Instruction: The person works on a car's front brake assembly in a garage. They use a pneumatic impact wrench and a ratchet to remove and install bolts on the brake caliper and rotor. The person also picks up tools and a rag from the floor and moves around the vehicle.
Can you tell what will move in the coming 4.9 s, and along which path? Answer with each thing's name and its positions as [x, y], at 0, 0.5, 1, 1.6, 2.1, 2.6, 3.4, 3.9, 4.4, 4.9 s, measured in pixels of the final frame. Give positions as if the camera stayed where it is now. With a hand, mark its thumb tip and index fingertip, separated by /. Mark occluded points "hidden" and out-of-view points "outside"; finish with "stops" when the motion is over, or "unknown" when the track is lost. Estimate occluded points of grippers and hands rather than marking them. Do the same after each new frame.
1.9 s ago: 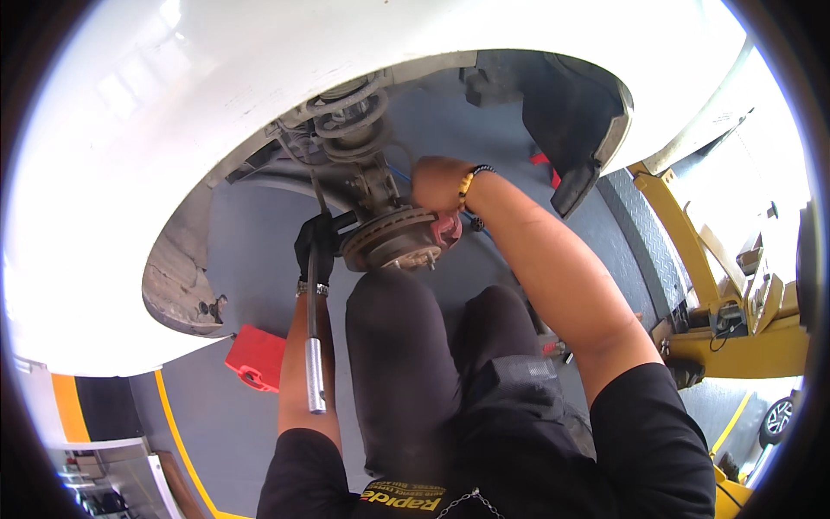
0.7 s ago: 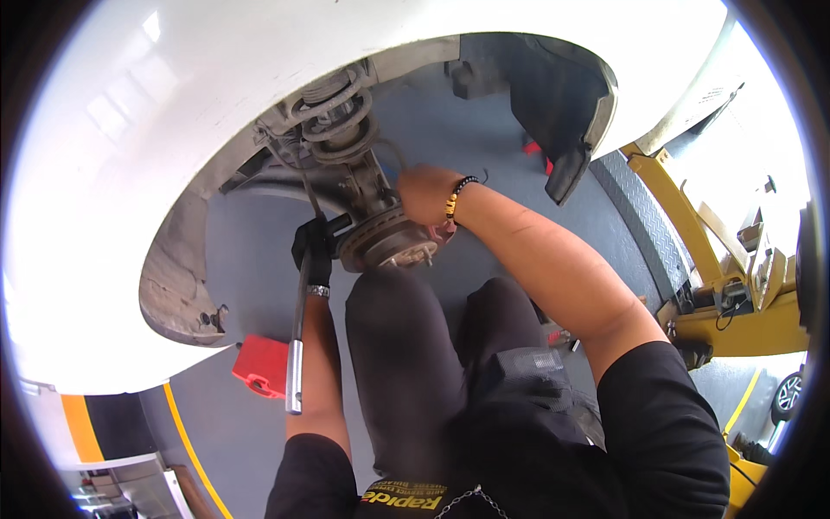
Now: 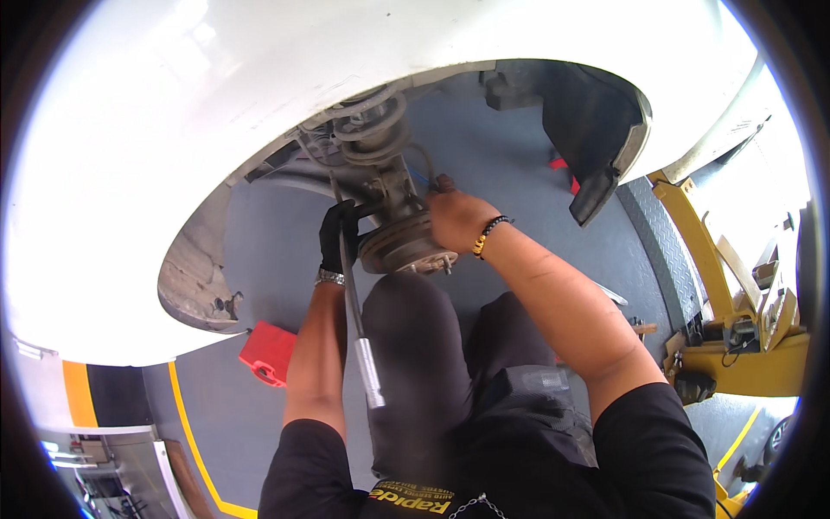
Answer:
long chrome breaker bar: [354, 309] [372, 303] [373, 306] [357, 311] [357, 292] [342, 274] [326, 232] [281, 168] [289, 189] [294, 201]
black deep socket: [367, 208] [368, 206] [361, 210] [354, 219] [357, 208] [352, 201] hidden hidden hidden [361, 211]
left hand: [352, 213]/[352, 204] [362, 219]/[372, 204] [357, 248]/[348, 218] [419, 393]/[397, 364] [402, 413]/[386, 374] [370, 387]/[358, 352] [310, 198]/[305, 190] [278, 138]/[276, 125] [267, 65]/[263, 66] [207, 139]/[212, 133]

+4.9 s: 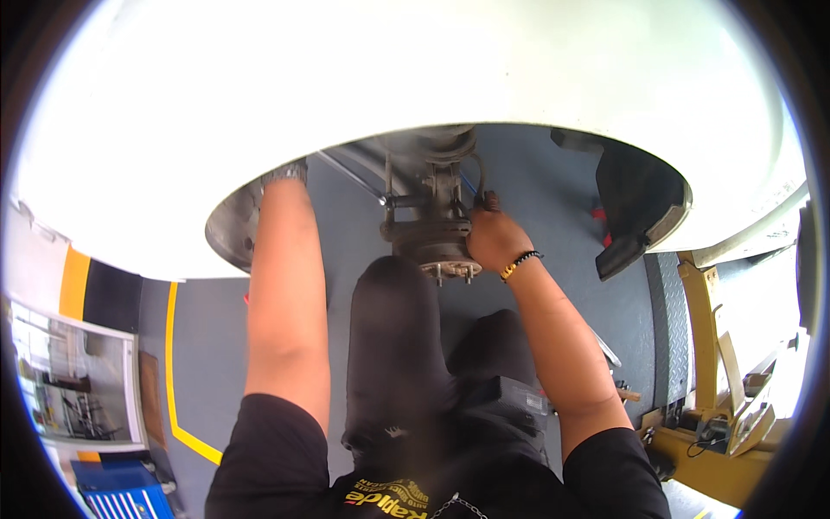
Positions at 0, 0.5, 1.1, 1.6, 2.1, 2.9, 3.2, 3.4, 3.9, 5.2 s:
long chrome breaker bar: [348, 173] [346, 163] [362, 132] [370, 146] [381, 302] [361, 288] [377, 271] [371, 259] hidden hidden
black deep socket: [407, 201] [406, 201] [387, 200] [375, 200] [347, 419] [374, 216] [408, 195] [407, 191] [412, 198] [414, 201]
left hand: [283, 90]/[288, 86] [298, 82]/[304, 79] [402, 181]/[407, 177] [363, 191]/[367, 185] [346, 387]/[348, 368] [350, 211]/[352, 215] [391, 185]/[393, 188] [387, 181]/[392, 188] [393, 197]/[393, 192] [390, 211]/[392, 198]

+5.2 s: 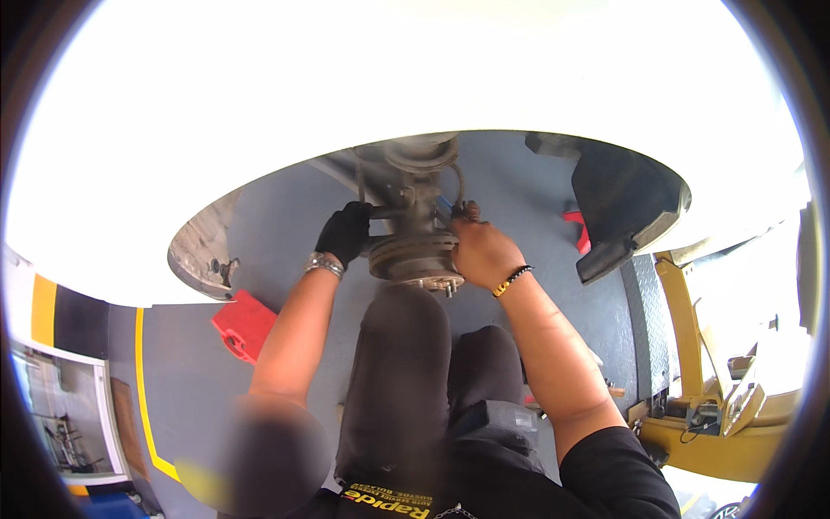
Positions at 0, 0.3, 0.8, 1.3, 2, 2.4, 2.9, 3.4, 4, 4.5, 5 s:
long chrome breaker bar: hidden [362, 309] [351, 307] [358, 287] [368, 293] [360, 286] [352, 287] [312, 231] [344, 174] [345, 166] [345, 141]
left hand: [363, 223]/[365, 209] [392, 232]/[397, 214] [389, 215]/[402, 203] [399, 205]/[362, 203] [364, 239]/[362, 228] [376, 347]/[376, 337] [358, 381]/[347, 341] [333, 206]/[351, 193] [327, 76]/[348, 82] [337, 74]/[349, 86] [372, 171]/[369, 171]
right hand: [463, 247]/[459, 231] [465, 245]/[461, 233] [463, 236]/[462, 224] [456, 233]/[453, 224] [458, 236]/[462, 224] [463, 232]/[463, 223] [459, 234]/[459, 226] [463, 241]/[462, 231] [463, 232]/[461, 228] [456, 229]/[454, 223] [458, 238]/[456, 233]

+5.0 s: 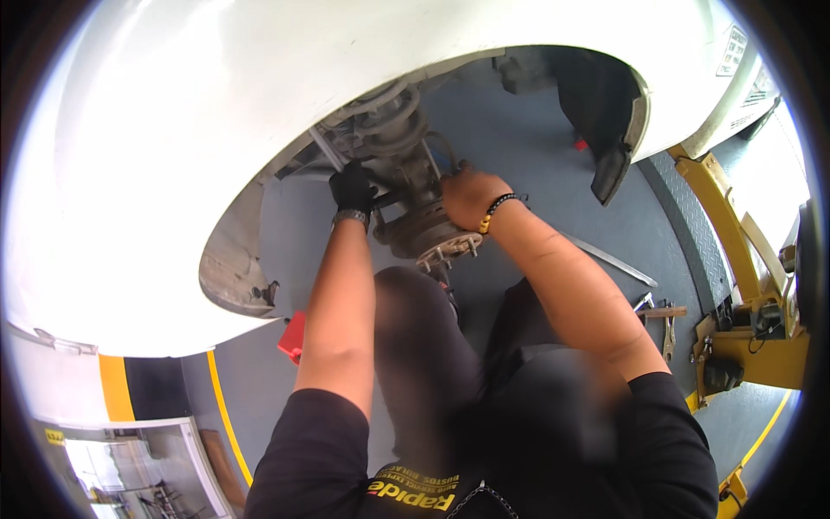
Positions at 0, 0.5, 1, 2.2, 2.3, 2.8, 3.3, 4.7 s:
long chrome breaker bar: [329, 152] [336, 161] [299, 194] [589, 322] [618, 315] [592, 291] stops
silver box-end wrench: hidden hidden [550, 224] [622, 312] [593, 304] hidden hidden [533, 332]
ratchet with dark grip: hidden hidden hidden [648, 317] [648, 317] hidden hidden [582, 398]
black deep socket: [386, 199] [368, 227] [349, 256] hidden hidden hidden hidden [538, 405]
left hand: [360, 168]/[359, 170] [387, 179]/[375, 178] [322, 230]/[319, 233] [407, 283]/[429, 285] [382, 293]/[405, 292] [328, 340]/[329, 306] [421, 337]/[419, 303] [546, 399]/[553, 369]
right hand: [449, 200]/[448, 195] [456, 199]/[450, 192] [562, 256]/[544, 238] [601, 363]/[607, 353] [614, 343]/[620, 339] [608, 309]/[611, 313] [632, 308]/[627, 308] [577, 390]/[573, 409]

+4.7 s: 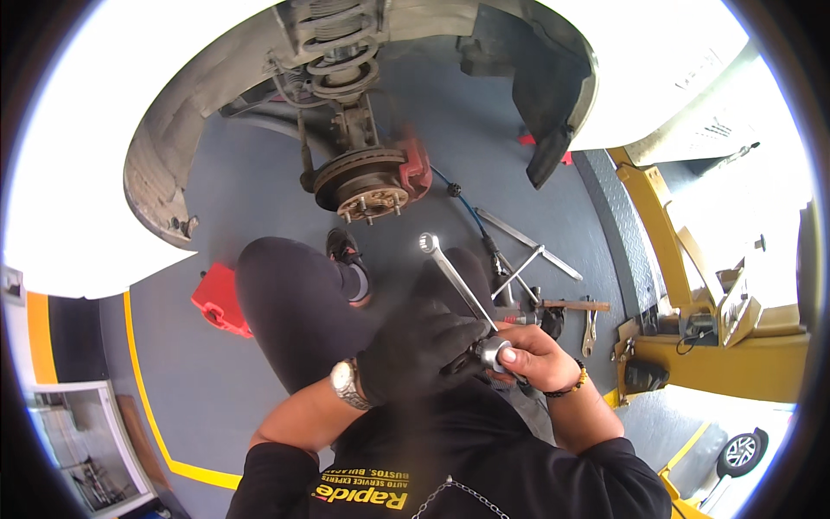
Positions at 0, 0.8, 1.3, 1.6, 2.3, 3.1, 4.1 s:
silver box-end wrench: [460, 285] [480, 255] [555, 288] [548, 264] [427, 274] [407, 212] [398, 136]
ratchet with dark grip: [508, 363] [492, 329] [539, 308] [541, 319] [486, 330] [329, 267] [268, 135]
black deep socket: [460, 363] [441, 345] [447, 307] [450, 289] [440, 333] [303, 180] [314, 154]
left hand: [469, 359]/[480, 325] [451, 335]/[455, 312] [435, 304]/[434, 296] [465, 306]/[456, 269] [469, 352]/[443, 325] [271, 200]/[279, 190] [293, 125]/[296, 131]
right hand: [505, 350]/[498, 375] [459, 341]/[471, 308] [526, 299]/[533, 299] [532, 286]/[526, 297] [470, 342]/[471, 329] [380, 277]/[381, 256] [417, 154]/[412, 151]

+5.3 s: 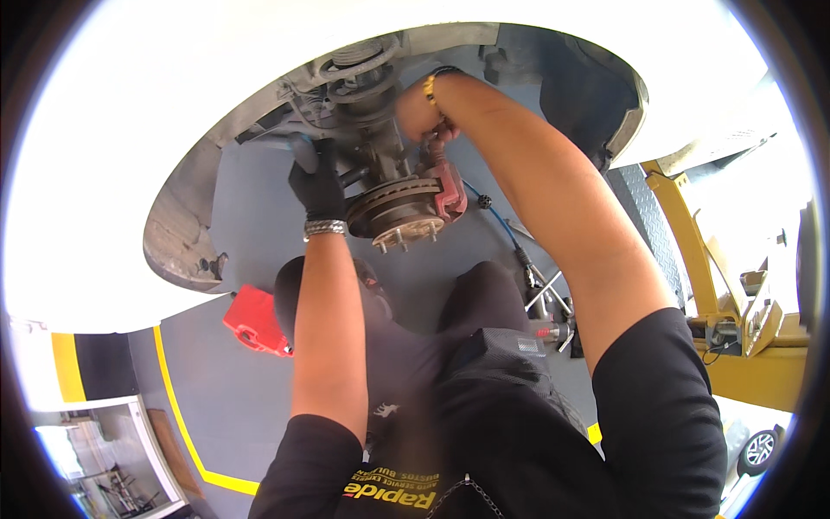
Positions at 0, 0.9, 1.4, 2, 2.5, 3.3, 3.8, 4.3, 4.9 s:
ratchet with dark grip: [309, 154] [327, 179] [314, 153] [315, 174] [310, 120] [285, 168] [292, 127] [264, 157] [337, 216]
black deep socket: [353, 175] [351, 181] [350, 184] [354, 175] [363, 172] [323, 181] [345, 178] [317, 165] [344, 154]
left hand: [326, 146]/[324, 146] [345, 167]/[346, 166] [319, 140]/[316, 132] [331, 160]/[324, 160] [321, 87]/[319, 101] [279, 94]/[293, 111] [327, 134]/[330, 135] [315, 176]/[311, 172] [325, 155]/[332, 156]
right hand: [419, 140]/[431, 144] [405, 140]/[414, 149] [401, 140]/[410, 145] [403, 138]/[415, 149] [412, 150]/[425, 154] [412, 178]/[413, 180] [431, 190]/[429, 184] [451, 179]/[440, 167] [432, 180]/[431, 175]

